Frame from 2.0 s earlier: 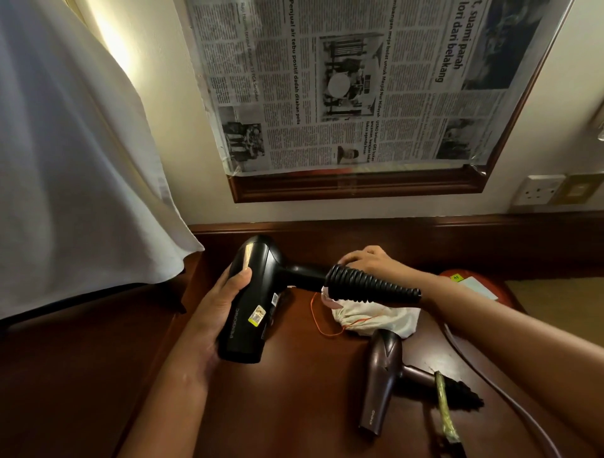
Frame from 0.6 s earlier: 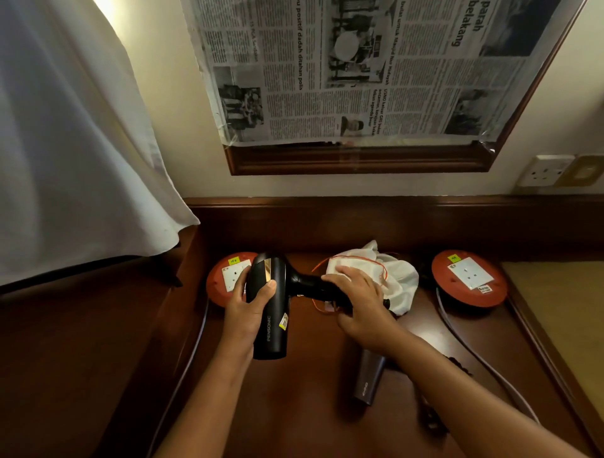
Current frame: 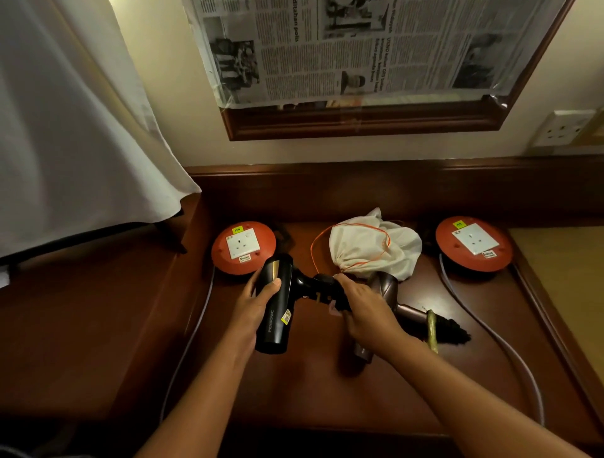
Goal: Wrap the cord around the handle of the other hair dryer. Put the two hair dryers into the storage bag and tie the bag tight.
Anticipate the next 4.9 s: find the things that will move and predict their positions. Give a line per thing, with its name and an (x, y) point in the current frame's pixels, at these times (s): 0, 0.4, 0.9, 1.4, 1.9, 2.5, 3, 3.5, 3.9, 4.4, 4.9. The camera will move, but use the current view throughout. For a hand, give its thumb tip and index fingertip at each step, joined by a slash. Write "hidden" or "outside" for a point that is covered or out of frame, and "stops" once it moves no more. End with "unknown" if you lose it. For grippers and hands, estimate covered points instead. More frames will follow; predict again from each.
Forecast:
black hair dryer: (292, 293) (288, 298) (285, 311) (288, 316) (294, 317) stops
left hand: (281, 282)/(268, 268) (275, 287)/(268, 271) (269, 297)/(263, 282) (269, 314)/(266, 292) (274, 315)/(273, 289) (273, 322)/(270, 290) (289, 314)/(290, 289) (334, 279)/(334, 265) (337, 269)/(342, 250) (353, 258)/(346, 257) (351, 241)/(350, 243)
right hand: (342, 310)/(333, 272) (330, 323)/(328, 287) (315, 335)/(316, 304) (317, 339)/(317, 309) (307, 356)/(324, 325) (305, 352)/(317, 331) (332, 336)/(342, 320) (381, 277)/(382, 269) (364, 261)/(360, 258) (366, 254)/(364, 255) (398, 215)/(394, 214)

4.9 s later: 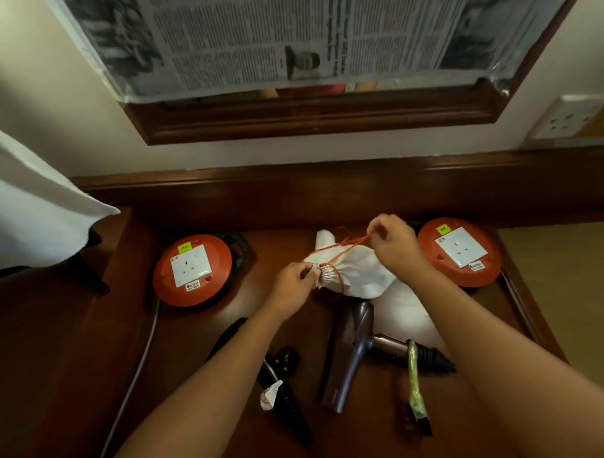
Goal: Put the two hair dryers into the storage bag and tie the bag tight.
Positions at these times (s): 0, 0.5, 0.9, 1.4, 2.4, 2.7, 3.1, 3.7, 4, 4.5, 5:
white drawstring storage bag: (351, 267) (326, 271) (323, 269) (328, 269) (322, 290) (319, 290) (322, 284) (317, 283) (315, 288) (315, 284) (310, 284)
left hand: (316, 268)/(316, 267) (307, 239)/(296, 262) (312, 226)/(305, 216) (320, 217)/(319, 210) (313, 232)/(308, 242) (306, 231)/(302, 237) (312, 227)/(304, 231) (304, 229)/(289, 237) (298, 227)/(295, 235) (295, 241)/(283, 241) (295, 224)/(290, 224)
right hand: (372, 236)/(367, 236) (323, 244)/(322, 229) (323, 231)/(329, 225) (330, 223)/(321, 209) (325, 231)/(322, 238) (324, 228)/(322, 234) (322, 226)/(318, 224) (318, 224)/(310, 220) (324, 225)/(324, 234) (320, 222)/(311, 222) (327, 231)/(333, 231)

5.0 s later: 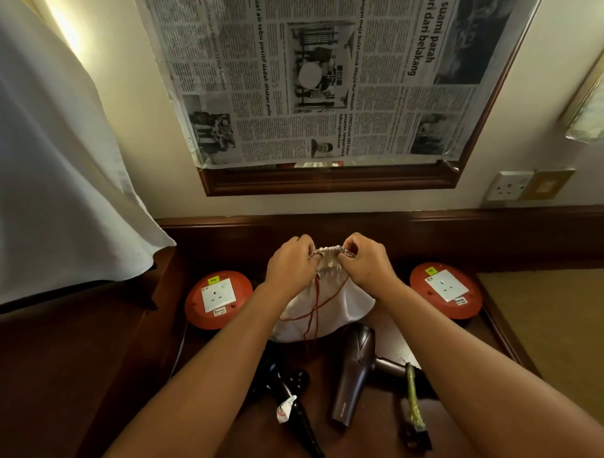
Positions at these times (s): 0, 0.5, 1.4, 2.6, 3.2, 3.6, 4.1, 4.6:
white drawstring storage bag: (324, 300) (326, 300) (331, 287) (325, 293) (328, 302) (337, 300) (320, 303) (329, 290)
left hand: (316, 249)/(312, 250) (308, 247)/(306, 262) (295, 237)/(296, 250) (324, 236)/(317, 232) (298, 240)/(298, 235) (319, 246)/(298, 212) (305, 240)/(313, 247) (280, 232)/(292, 234)
right hand: (339, 255)/(343, 254) (340, 249)/(336, 251) (362, 239)/(358, 244) (344, 228)/(338, 225) (348, 239)/(337, 242) (349, 238)/(340, 243) (339, 261)/(331, 256) (345, 232)/(340, 228)

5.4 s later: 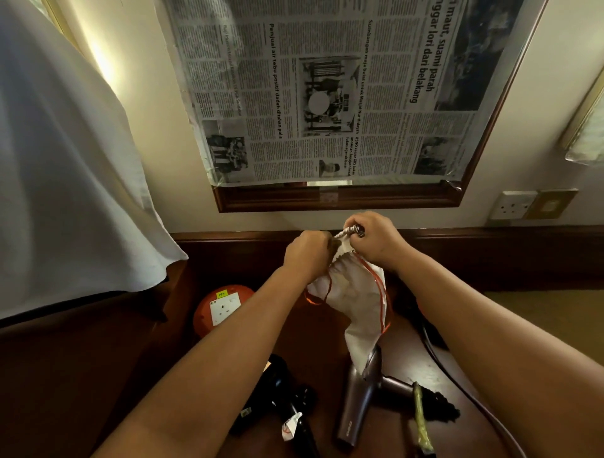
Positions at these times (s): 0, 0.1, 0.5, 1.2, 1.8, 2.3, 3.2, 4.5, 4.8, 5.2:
white drawstring storage bag: (354, 294) (354, 295) (344, 300) (343, 291) (357, 295) (343, 295) (340, 286) (340, 273) (338, 260) (338, 306)
left hand: (333, 239)/(328, 242) (321, 239)/(318, 243) (293, 239)/(295, 249) (281, 241)/(281, 257) (348, 255)/(339, 245) (296, 250)/(296, 250) (271, 253)/(277, 259) (267, 243)/(275, 240) (267, 227)/(277, 222) (275, 318)/(282, 314)
right hand: (354, 234)/(346, 232) (365, 233)/(361, 240) (370, 235)/(365, 248) (382, 237)/(370, 240) (359, 240)/(346, 240) (390, 247)/(378, 252) (407, 243)/(398, 253) (413, 236)/(408, 230) (415, 227)/(408, 219) (406, 321)/(397, 318)

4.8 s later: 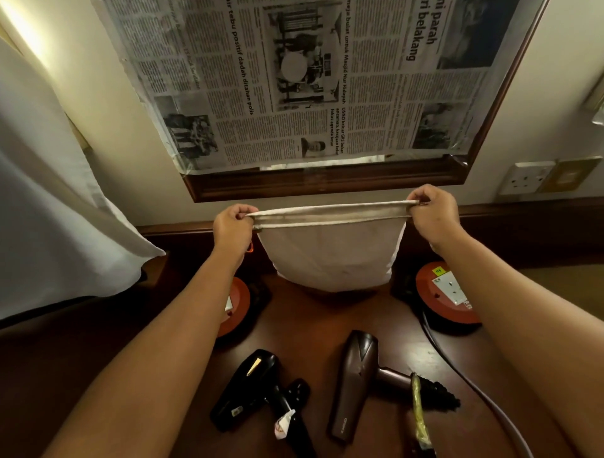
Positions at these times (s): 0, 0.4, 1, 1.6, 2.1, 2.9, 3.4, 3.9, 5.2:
mauve hair dryer: (367, 378) (367, 378) (367, 378) (370, 378) (371, 389) (389, 426) (413, 450) outside (357, 385)
white drawstring storage bag: (331, 246) (334, 293) (336, 311) (333, 312) (333, 312) (333, 312) (333, 312) (333, 312) (339, 315)
left hand: (245, 219)/(256, 212) (262, 314)/(270, 310) (293, 358)/(293, 338) (353, 392)/(326, 372) (356, 411)/(337, 386) (363, 451)/(345, 418) (374, 457)/(357, 427) (351, 432)/(357, 417) (316, 331)/(310, 333)
right hand: (414, 211)/(406, 203) (404, 313)/(394, 310) (427, 363)/(418, 345) (407, 400)/(410, 375) (407, 417)/(412, 391) outside/(424, 433) outside outside (408, 428)/(395, 408)

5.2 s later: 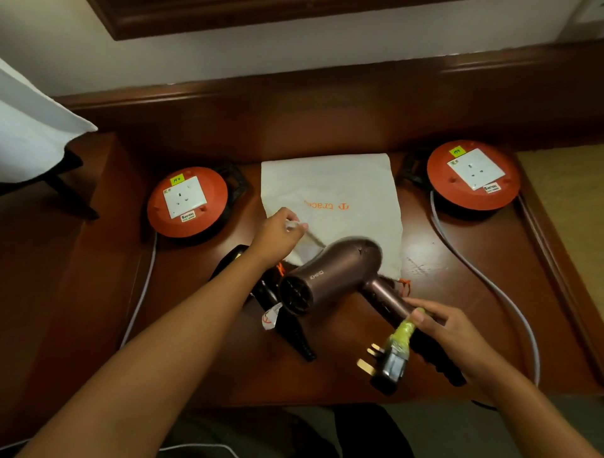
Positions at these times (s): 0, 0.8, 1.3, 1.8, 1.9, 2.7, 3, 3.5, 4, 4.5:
mauve hair dryer: (353, 274) (346, 249) (382, 233) (373, 257) (378, 259) (377, 267) (377, 274) (381, 280) (390, 273) (386, 277)
white drawstring storage bag: (333, 210) (328, 201) (338, 209) (338, 219) (337, 219) (338, 221) (339, 223) (338, 222) (335, 226) (329, 231)
left hand: (305, 221)/(298, 224) (286, 215)/(293, 206) (307, 232)/(318, 221) (305, 279)/(307, 257) (325, 301)/(329, 277) (346, 308)/(346, 279) (320, 296)/(327, 274) (323, 290)/(324, 266) (364, 316)/(357, 285) (349, 328)/(352, 298)
right hand: (414, 317)/(396, 297) (384, 280)/(379, 270) (392, 259)/(393, 260) (373, 250)/(386, 254) (373, 255)/(393, 255) (368, 274)/(389, 254) (366, 291)/(386, 263) (371, 290)/(387, 274) (383, 282)/(396, 263) (385, 285)/(392, 281)

